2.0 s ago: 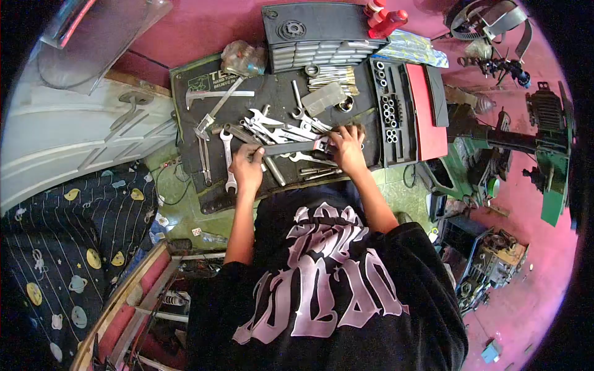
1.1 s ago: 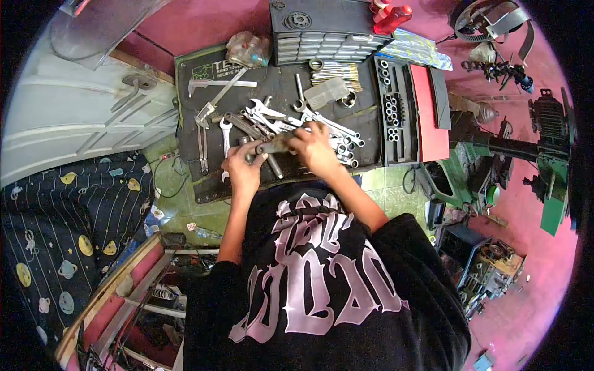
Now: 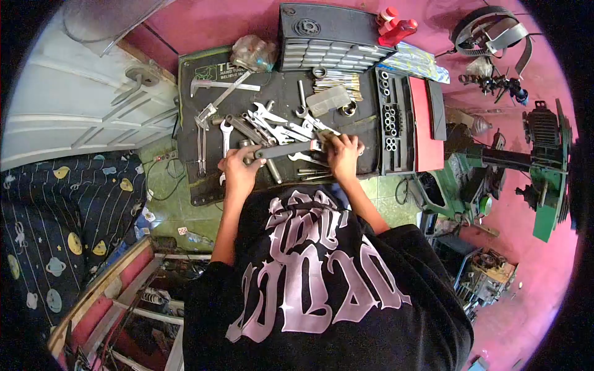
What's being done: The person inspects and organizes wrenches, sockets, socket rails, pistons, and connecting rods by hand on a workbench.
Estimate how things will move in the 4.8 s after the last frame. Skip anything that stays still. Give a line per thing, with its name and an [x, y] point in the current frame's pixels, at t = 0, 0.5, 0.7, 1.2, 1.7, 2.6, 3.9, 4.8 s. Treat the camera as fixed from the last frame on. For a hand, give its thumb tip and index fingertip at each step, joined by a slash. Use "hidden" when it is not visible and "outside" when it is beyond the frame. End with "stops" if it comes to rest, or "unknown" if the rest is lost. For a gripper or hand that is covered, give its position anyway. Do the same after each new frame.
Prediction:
adjustable wrench with black handle: [290, 148] [286, 146] [280, 149] [281, 148] [291, 144] [288, 139] [294, 130] [369, 18]
small dirty brown rag: [327, 140] [307, 157] [290, 151] [303, 149] [331, 141] hidden hidden [334, 135]
left hand: [261, 163]/[256, 148] [261, 159]/[255, 144] [263, 163]/[260, 147] [259, 162]/[260, 144] [264, 157]/[261, 146] [269, 161]/[266, 147] [295, 148]/[297, 128] [367, 65]/[371, 48]
right hand: [332, 147]/[327, 136] [315, 171]/[310, 159] [296, 162]/[284, 150] [306, 155]/[298, 143] [332, 148]/[328, 136] [325, 132]/[320, 121] [311, 138]/[301, 121] [398, 19]/[422, 7]

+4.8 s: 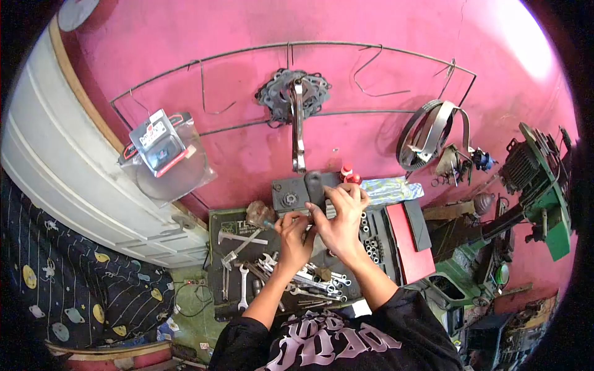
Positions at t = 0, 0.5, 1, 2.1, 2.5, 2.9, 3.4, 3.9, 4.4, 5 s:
adjustable wrench with black handle: [316, 193] [314, 108] [306, 113] [306, 133] stops
left hand: [314, 230]/[313, 219] [320, 177]/[315, 170] [320, 175]/[315, 167] [285, 245]/[278, 236] [290, 307]/[282, 292] [278, 310]/[273, 298] [288, 305]/[285, 295] [321, 272]/[324, 258] [335, 270]/[336, 254] [331, 266]/[330, 252]
right hand: [310, 207]/[324, 191] [310, 121]/[321, 104] [305, 125]/[318, 110] [355, 255]/[362, 248] [362, 303]/[367, 293] [355, 308]/[361, 301] [357, 301]/[360, 292] [333, 262]/[341, 246] [343, 260]/[342, 246] [338, 268]/[342, 253]

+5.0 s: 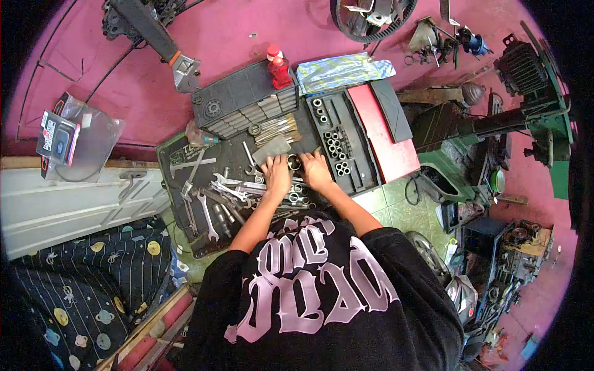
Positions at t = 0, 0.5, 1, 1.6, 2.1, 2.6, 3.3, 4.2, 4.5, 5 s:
metal piston: [294, 162] [292, 161] [274, 140] [158, 51] [115, 3] outside [133, 4] outside stops
left hand: [290, 171]/[285, 154] [296, 169]/[282, 159] [278, 155]/[259, 135] [153, 79]/[115, 62] [104, 22]/[74, 17] [113, 14]/[83, 11] [126, 22]/[97, 12] [256, 181]/[245, 170] [265, 169]/[255, 149] [263, 170]/[262, 150]
right hand: [298, 172]/[299, 153] [300, 169]/[294, 151] [285, 155]/[283, 128] [169, 70]/[164, 13] unknown

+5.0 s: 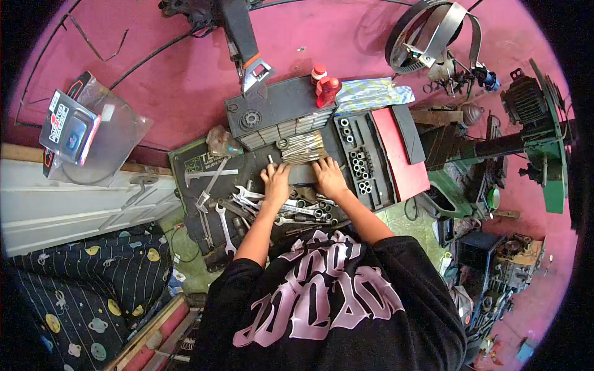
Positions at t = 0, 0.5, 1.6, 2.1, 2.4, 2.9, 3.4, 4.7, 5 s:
translucent plastic box: [302, 173] [306, 174] [304, 105] [304, 93] stops
left hand: [289, 185]/[290, 165] [293, 183]/[288, 169] [285, 108]/[290, 90] [294, 90]/[291, 75] [295, 93]/[290, 77] [299, 94]/[291, 76] [297, 92]/[287, 74] [281, 168]/[275, 153] [284, 160]/[280, 145]
right hand: [317, 182]/[315, 163] [325, 186]/[319, 164] [308, 138]/[320, 115] [303, 125]/[321, 110] [304, 124]/[319, 108] [309, 123]/[320, 109] [310, 118]/[323, 108] [301, 164]/[296, 151] [291, 157]/[288, 147]

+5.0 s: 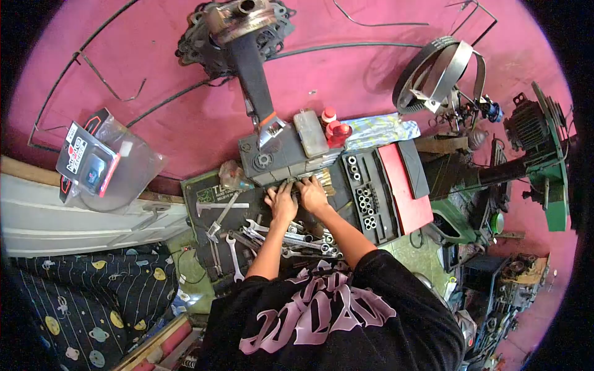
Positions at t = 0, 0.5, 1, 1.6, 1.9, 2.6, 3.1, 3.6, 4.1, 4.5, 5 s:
metal ring: [294, 184] [304, 204] [311, 217] [293, 227] [292, 231] [329, 236] [413, 190] [491, 123] [489, 65] [475, 61] [475, 61]
left hand: [293, 197]/[290, 181] [303, 211]/[299, 202] [310, 227]/[306, 218] [295, 238]/[285, 228] [295, 239]/[280, 228] [327, 245]/[316, 232] [403, 203]/[406, 187] [479, 136]/[490, 120] [480, 79]/[487, 59] [464, 74]/[474, 56] [378, 201]/[371, 185]
right hand: [300, 193]/[297, 184] [309, 209]/[310, 201] [319, 225]/[318, 216] [304, 235]/[301, 226] [304, 240]/[300, 225] [332, 249]/[340, 229] [410, 204]/[422, 182] [487, 137]/[497, 124] [487, 80]/[496, 69] [472, 79]/[483, 65] [422, 196]/[420, 188]

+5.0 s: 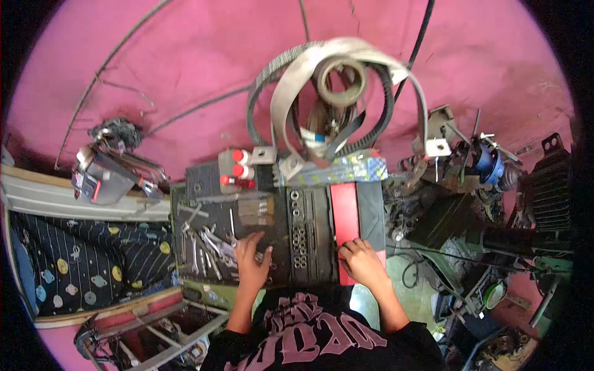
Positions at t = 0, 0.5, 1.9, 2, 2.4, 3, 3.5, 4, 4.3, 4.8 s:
silver combination wrench: hidden hidden [241, 255] [241, 255] [241, 255] [242, 256] [235, 268] [193, 261] [189, 257] [199, 251]
left hand: [269, 250]/[259, 234] [271, 296]/[261, 273] [227, 305]/[221, 292] [230, 307]/[224, 293] [241, 285]/[239, 274] [249, 268]/[252, 262] [237, 268]/[235, 258] [189, 260]/[185, 250] [175, 257]/[174, 248] [183, 249]/[179, 243]
right hand: [342, 258]/[341, 249] [356, 247]/[362, 225] [265, 304]/[269, 292] [269, 301]/[272, 291] [263, 279]/[263, 270] [261, 274]/[261, 266] [249, 275]/[251, 265] [254, 252]/[254, 242] [252, 248]/[252, 239] [240, 255]/[241, 251]

